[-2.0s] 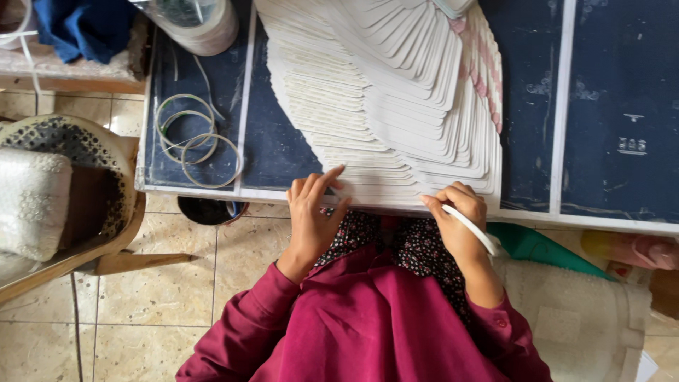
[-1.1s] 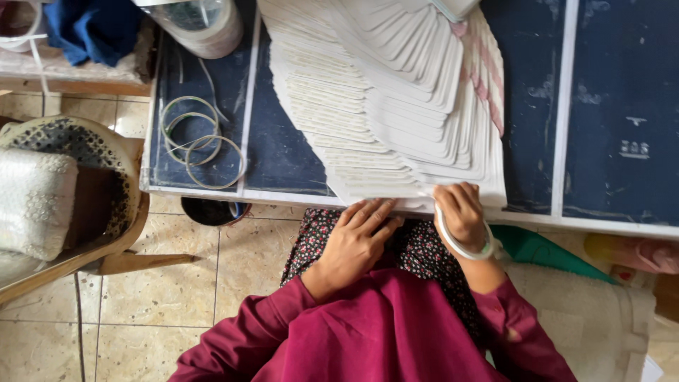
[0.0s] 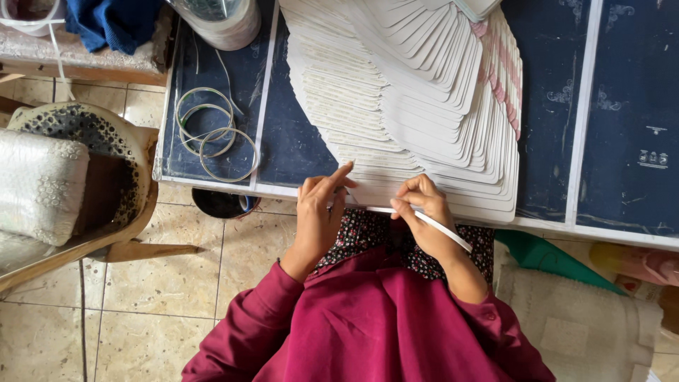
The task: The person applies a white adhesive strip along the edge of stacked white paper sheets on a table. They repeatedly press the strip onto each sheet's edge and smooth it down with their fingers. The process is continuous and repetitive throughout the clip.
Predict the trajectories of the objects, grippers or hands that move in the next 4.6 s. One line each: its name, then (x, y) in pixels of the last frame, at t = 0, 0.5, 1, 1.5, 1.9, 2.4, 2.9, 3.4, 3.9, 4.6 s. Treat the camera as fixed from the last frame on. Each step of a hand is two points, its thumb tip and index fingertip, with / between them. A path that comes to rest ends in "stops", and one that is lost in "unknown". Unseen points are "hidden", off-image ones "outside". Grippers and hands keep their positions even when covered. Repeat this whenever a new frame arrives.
white adhesive tape roll: (442, 230) (454, 232) (475, 238) (475, 241) (484, 239) (496, 247) (431, 229) (490, 233) (482, 242) (489, 239)
small cutter blade: (351, 196) (344, 192) hidden hidden hidden hidden (338, 191) (345, 195) hidden hidden
left hand: (343, 192)/(350, 163) (362, 205)/(354, 159) (415, 227)/(429, 207) (393, 237)/(412, 224) (405, 219)/(421, 194) (404, 216)/(421, 192) (350, 199)/(350, 163) (363, 206)/(358, 164) (415, 236)/(434, 218) (410, 235)/(426, 221)
right hand: (392, 200)/(394, 214) (408, 201)/(422, 208) (431, 203)/(451, 211) (452, 198)/(447, 202) (454, 193)/(450, 183) (462, 199)/(459, 214) (385, 195)/(389, 213) (442, 200)/(455, 209) (430, 210)/(453, 214) (446, 205)/(448, 201)

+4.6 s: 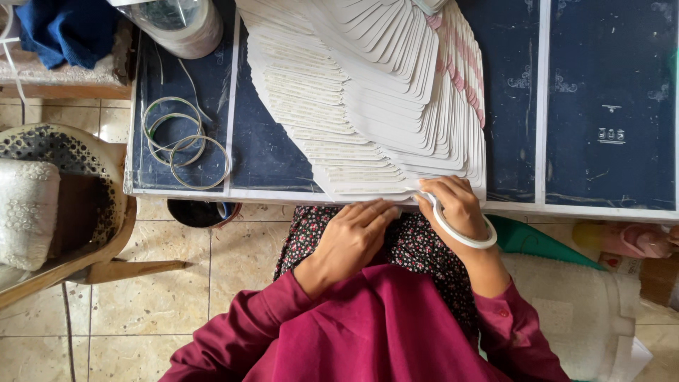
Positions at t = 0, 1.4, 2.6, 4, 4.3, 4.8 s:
white adhesive tape roll: (462, 224) (404, 223) (451, 240) (406, 220) (412, 225) (449, 225)
left hand: (385, 227)/(399, 212) (332, 202)/(325, 166) (371, 231)/(391, 213) (320, 198)/(323, 165) (336, 205)/(330, 162) (383, 218)/(395, 202)
right hand: (419, 195)/(420, 191) (359, 190)/(368, 209) (426, 200)/(422, 207) (357, 192)/(364, 210) (367, 195)/(384, 205) (403, 195)/(426, 205)

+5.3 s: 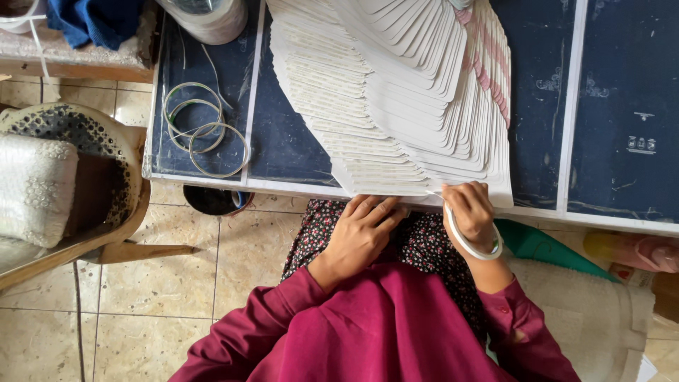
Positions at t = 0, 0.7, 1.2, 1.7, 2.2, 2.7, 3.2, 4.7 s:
white adhesive tape roll: (471, 233) (473, 237) (426, 217) (451, 217) (469, 224) (469, 228) (480, 230) (473, 221)
left hand: (387, 225)/(405, 212) (402, 202)/(419, 182) (337, 186)/(343, 158) (355, 197)/(351, 157) (410, 217)/(426, 198) (390, 227)/(407, 217) (404, 205)/(419, 180) (362, 192)/(368, 178)
right hand: (445, 189)/(441, 196) (451, 190)/(452, 206) (380, 188)/(382, 203) (406, 192)/(418, 196) (426, 195)/(446, 200) (447, 187)/(441, 189) (454, 180)/(455, 177) (425, 189)/(447, 200)

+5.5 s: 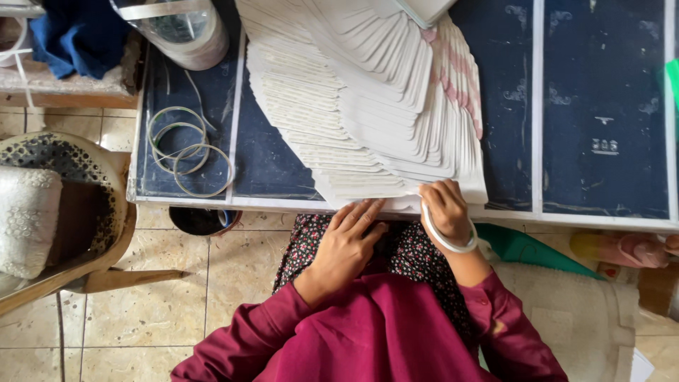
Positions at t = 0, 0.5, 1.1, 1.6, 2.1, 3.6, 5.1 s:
white adhesive tape roll: (449, 227) (458, 239) (411, 221) (438, 220) (460, 228) (460, 233) (455, 243)
left hand: (371, 236)/(385, 226) (386, 218)/(402, 194) (314, 204)/(320, 174) (337, 212)/(327, 171) (391, 226)/(402, 209) (372, 223)/(387, 194) (371, 238)/(390, 218)
right hand: (425, 191)/(418, 194) (432, 194)/(437, 199) (362, 200)/(365, 215) (393, 199)/(404, 206) (409, 205)/(429, 211) (412, 200)/(413, 217) (431, 202)/(427, 209)

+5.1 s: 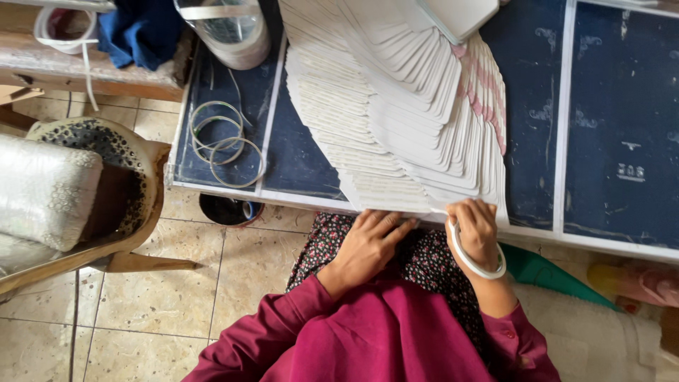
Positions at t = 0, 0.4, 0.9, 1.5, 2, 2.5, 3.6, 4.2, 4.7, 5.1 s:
white adhesive tape roll: (476, 253) (479, 239) (478, 267) (428, 230) (481, 238) (484, 248) (481, 263) (425, 233) (486, 238) (473, 245)
left hand: (394, 239)/(415, 221) (404, 241)/(412, 234) (414, 224)/(429, 204) (354, 206)/(356, 173) (365, 212)/(362, 177) (411, 246)/(433, 232) (406, 223)/(425, 199) (356, 205)/(352, 172) (366, 211)/(361, 179) (420, 237)/(434, 219)
right hand: (455, 211)/(451, 217) (447, 203)/(445, 208) (459, 220)/(455, 233) (382, 201)/(386, 218) (436, 209)/(449, 217) (446, 218)/(456, 217) (469, 214)/(457, 231) (383, 199)/(388, 218) (437, 208)/(451, 219) (427, 217)/(449, 221)

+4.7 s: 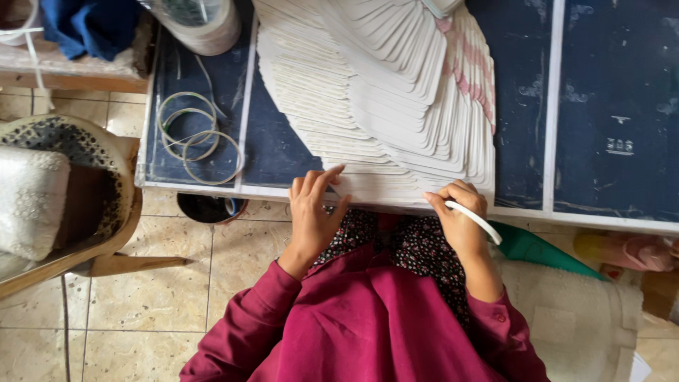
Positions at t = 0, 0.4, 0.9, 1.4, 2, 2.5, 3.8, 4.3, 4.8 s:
white adhesive tape roll: (473, 221) (461, 229) (459, 229) (475, 238) (436, 224) (414, 222) (467, 221) (464, 245) (421, 220)
left hand: (350, 201)/(341, 167) (406, 226)/(419, 206) (383, 234)/(398, 223) (394, 217)/(410, 192) (333, 192)/(343, 168) (347, 201)/(342, 163) (389, 227)/(404, 212) (397, 210)/(413, 187) (326, 191)/(334, 162)
right hand: (423, 193)/(438, 203) (414, 203)/(436, 205) (436, 187)/(433, 196) (444, 192)/(453, 172) (387, 201)/(387, 213) (372, 191)/(385, 203) (435, 190)/(428, 192) (447, 201)/(440, 212) (374, 193)/(376, 207)

